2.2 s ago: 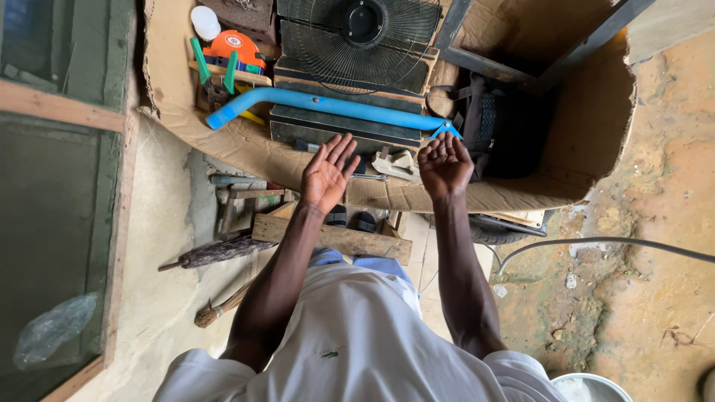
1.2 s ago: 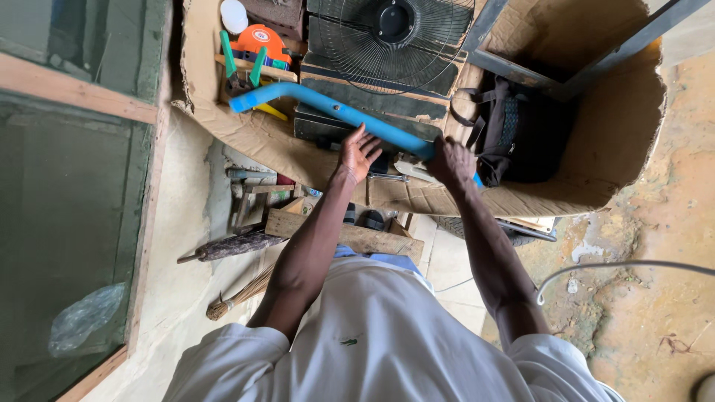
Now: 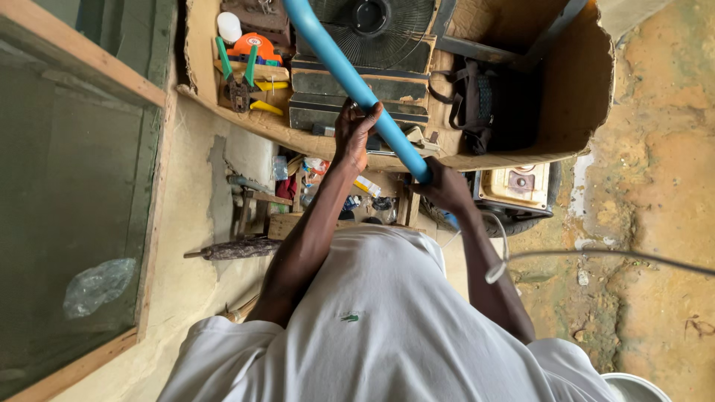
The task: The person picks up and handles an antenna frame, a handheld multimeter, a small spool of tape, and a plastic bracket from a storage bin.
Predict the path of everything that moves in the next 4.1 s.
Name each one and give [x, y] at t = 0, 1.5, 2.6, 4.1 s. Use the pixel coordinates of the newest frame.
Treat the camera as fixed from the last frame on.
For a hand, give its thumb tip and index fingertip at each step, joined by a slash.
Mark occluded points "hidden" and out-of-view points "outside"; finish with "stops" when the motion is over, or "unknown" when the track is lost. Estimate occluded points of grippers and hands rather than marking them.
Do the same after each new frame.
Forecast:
blue bent metal pipe: [360, 92] [363, 86] [324, 106] [457, 240]
left hand: [379, 106]/[370, 94] [364, 123]/[361, 110] [326, 125]/[333, 108] [401, 188]/[407, 190]
right hand: [415, 189]/[423, 170] [378, 114]/[387, 128] [393, 170]/[400, 168] [549, 278]/[544, 265]

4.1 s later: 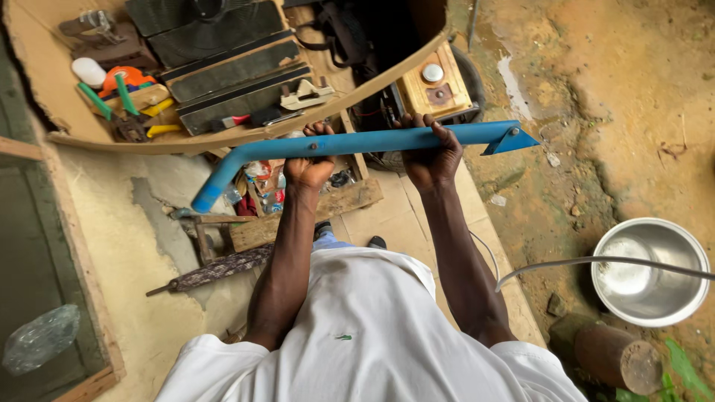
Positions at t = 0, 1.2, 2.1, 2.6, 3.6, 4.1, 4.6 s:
blue bent metal pipe: [357, 143] [481, 242] outside outside outside outside outside
left hand: [299, 129]/[302, 127] [484, 192]/[502, 201] outside outside outside outside outside
right hand: [437, 127]/[429, 119] [504, 312]/[512, 309] outside outside outside outside outside

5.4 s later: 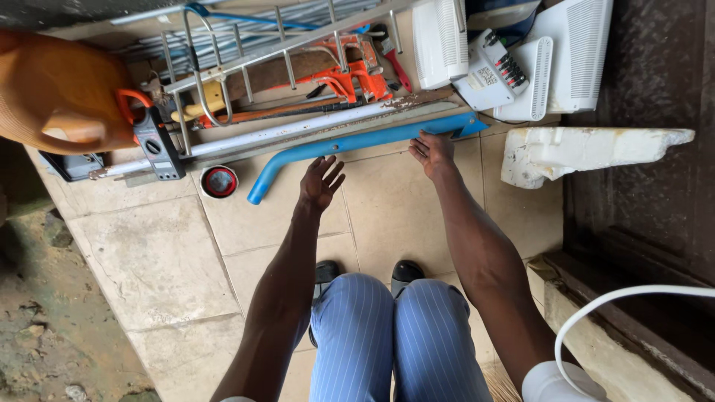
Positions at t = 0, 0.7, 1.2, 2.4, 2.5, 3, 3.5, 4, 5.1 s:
blue bent metal pipe: [363, 141] [401, 151] [401, 151] [401, 151] [401, 151] [401, 151] [401, 151] [401, 151] hidden
left hand: [324, 161]/[322, 156] [288, 234]/[307, 207] unknown
right hand: [417, 127]/[417, 128] [427, 190]/[420, 174] unknown

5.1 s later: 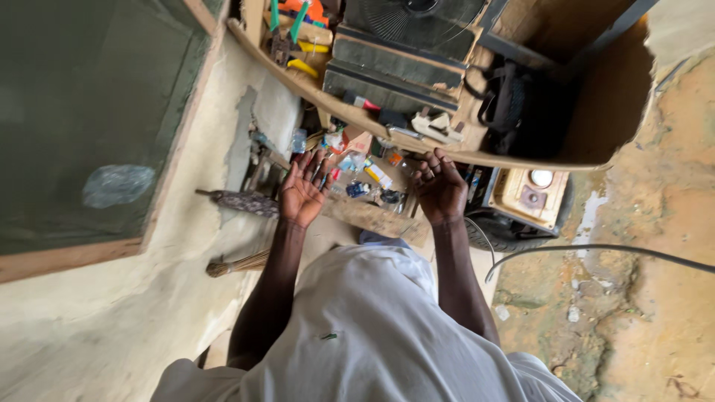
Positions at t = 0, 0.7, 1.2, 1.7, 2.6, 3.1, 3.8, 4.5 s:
red-handled paintbrush: [362, 103] [362, 103] [369, 108] [371, 113] [390, 83] [374, 99] [378, 87] [391, 79]
small silver wrench: [404, 133] [404, 133] [404, 133] [390, 131] [384, 112] [376, 114] [379, 108] hidden
small black rectangular box: [392, 118] [392, 118] [392, 118] [392, 118] hidden hidden hidden [401, 100]
left hand: [293, 163]/[308, 151] [367, 82]/[378, 78] [368, 119]/[373, 110] [366, 110]/[369, 107] [378, 72]/[400, 86] [365, 82]/[376, 89] [375, 80]/[380, 74] [378, 76]/[404, 78]
right hand: [447, 159]/[440, 151] [477, 95]/[475, 91] [399, 133]/[407, 126] [410, 126]/[409, 121] [387, 96]/[400, 61] [389, 120]/[403, 107] [396, 130]/[407, 130] [396, 111]/[408, 84]

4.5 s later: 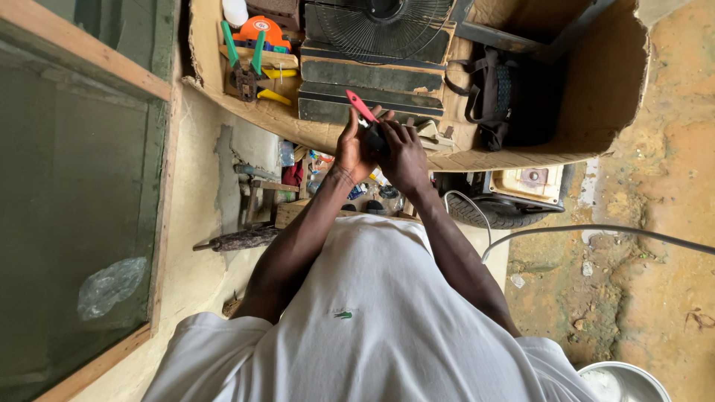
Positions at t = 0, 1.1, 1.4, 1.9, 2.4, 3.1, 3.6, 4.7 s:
red-handled paintbrush: [365, 114] [330, 157] [302, 204] [270, 297] [297, 358] outside outside outside
small silver wrench: hidden [335, 182] [307, 226] [294, 315] [331, 360] outside outside outside
small black rectangular box: [380, 138] [392, 147] [362, 186] [317, 277] [330, 337] outside outside outside
left hand: [351, 115]/[379, 108] [328, 167]/[332, 148] [301, 211]/[305, 190] [266, 307]/[261, 280] [295, 373]/[284, 347] outside outside outside
right hand: [377, 150]/[385, 120] [406, 142]/[389, 134] [379, 172]/[354, 172] [334, 268]/[316, 252] [349, 332]/[312, 311] outside outside outside

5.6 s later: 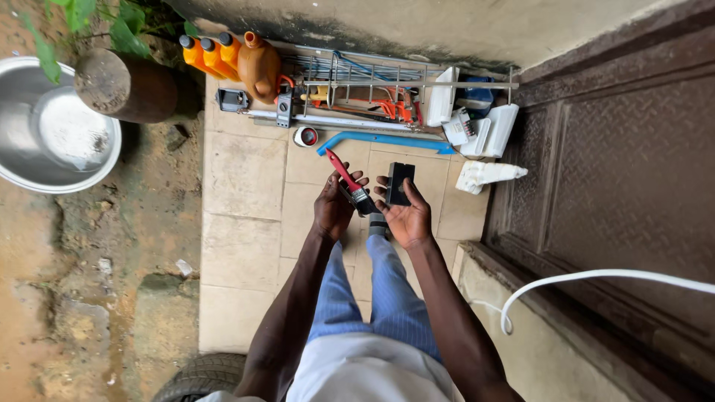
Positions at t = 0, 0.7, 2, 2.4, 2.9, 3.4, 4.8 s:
red-handled paintbrush: [351, 183] [333, 151] [319, 118] [319, 118] [319, 118] hidden hidden
small silver wrench: [346, 193] [333, 157] hidden hidden hidden hidden hidden
small black rectangular box: [400, 184] [362, 135] [342, 118] [342, 118] [342, 118] hidden hidden
left hand: [333, 177]/[346, 164] [332, 144]/[329, 141] [325, 134]/[319, 130] [316, 155]/[321, 148] [273, 169]/[285, 148] [217, 250]/[227, 213] outside
right hand: [410, 181]/[394, 173] [363, 132]/[362, 130] [357, 133]/[361, 130] [365, 134]/[365, 131] [357, 144]/[346, 132] [329, 183]/[310, 175] outside

